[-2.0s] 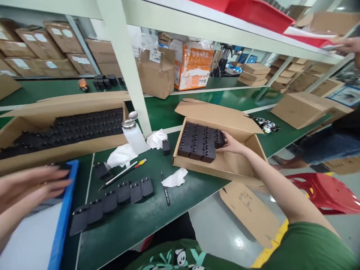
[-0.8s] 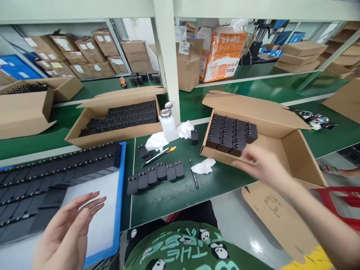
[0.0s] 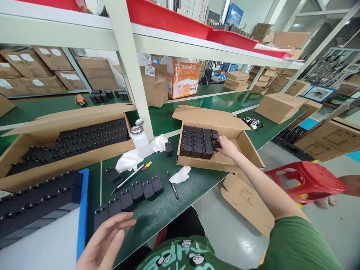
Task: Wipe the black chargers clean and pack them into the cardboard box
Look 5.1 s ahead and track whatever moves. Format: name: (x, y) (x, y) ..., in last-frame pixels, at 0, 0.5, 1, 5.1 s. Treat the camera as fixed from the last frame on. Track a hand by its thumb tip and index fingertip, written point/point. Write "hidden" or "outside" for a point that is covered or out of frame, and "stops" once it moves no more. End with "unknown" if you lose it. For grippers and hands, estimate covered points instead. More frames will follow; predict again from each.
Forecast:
single black charger: (216, 144) (179, 201) (166, 201) (216, 140)
right hand: (215, 141)/(217, 138) (186, 206)/(187, 197) (170, 208)/(178, 195) (224, 138)/(220, 136)

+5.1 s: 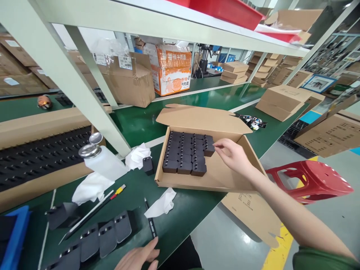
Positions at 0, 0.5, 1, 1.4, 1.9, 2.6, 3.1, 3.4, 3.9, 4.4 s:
bunch of three black chargers: (70, 257) (70, 257) (70, 257) (72, 269) outside outside outside outside outside outside
bunch of three black chargers: (108, 235) (108, 235) (108, 235) (106, 237) (108, 241) (103, 244) outside outside (88, 262) (97, 241)

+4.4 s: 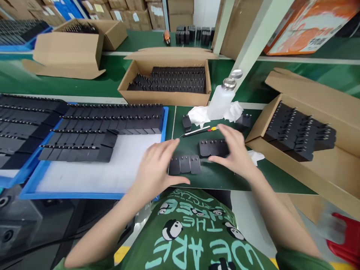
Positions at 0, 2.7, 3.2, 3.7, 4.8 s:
bunch of three black chargers: (184, 165) hidden hidden (299, 143) (307, 146)
bunch of three black chargers: (214, 148) (321, 155) stops
right hand: (209, 158)/(217, 129) (348, 168)/outside unknown

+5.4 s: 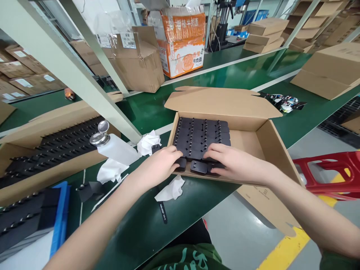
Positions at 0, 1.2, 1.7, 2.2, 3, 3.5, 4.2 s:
bunch of three black chargers: (196, 166) (195, 156) hidden hidden hidden hidden hidden
row of six black chargers: hidden hidden outside outside outside outside (130, 233)
left hand: (176, 164)/(181, 160) (192, 181)/(194, 165) unknown
right hand: (212, 171)/(206, 164) (231, 180)/(215, 177) unknown

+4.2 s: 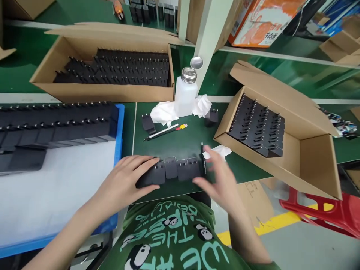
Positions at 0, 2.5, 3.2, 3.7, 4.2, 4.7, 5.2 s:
white dispenser bottle with metal cap: (185, 93) hidden hidden hidden (182, 89) (169, 62) (183, 90)
white wiping cloth: (219, 152) hidden hidden hidden (183, 76) (217, 69) (187, 65)

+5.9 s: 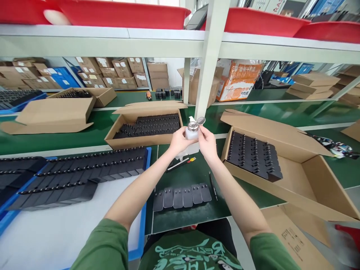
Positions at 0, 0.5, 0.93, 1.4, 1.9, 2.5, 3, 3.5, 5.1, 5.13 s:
white dispenser bottle with metal cap: (191, 138) (179, 127) (185, 131) (191, 134) (196, 138) stops
white wiping cloth: (193, 121) (193, 140) (194, 151) (206, 162) (228, 182) (190, 196) (154, 215) (179, 194) (175, 185) (179, 184)
left hand: (194, 132)/(192, 131) (185, 124)/(177, 119) (188, 126)/(183, 122) (192, 127)/(190, 126) (188, 149)/(185, 132) (158, 209)/(159, 180) (158, 205)/(157, 180) (160, 208)/(157, 181) (192, 221)/(205, 203) (193, 221)/(206, 203)
right hand: (196, 130)/(192, 126) (189, 143)/(190, 138) (192, 159)/(191, 154) (191, 157)/(192, 153) (231, 184)/(230, 180) (196, 210)/(184, 194) (166, 225)/(153, 219) (177, 214)/(170, 200) (183, 186)/(181, 195) (186, 185)/(183, 194)

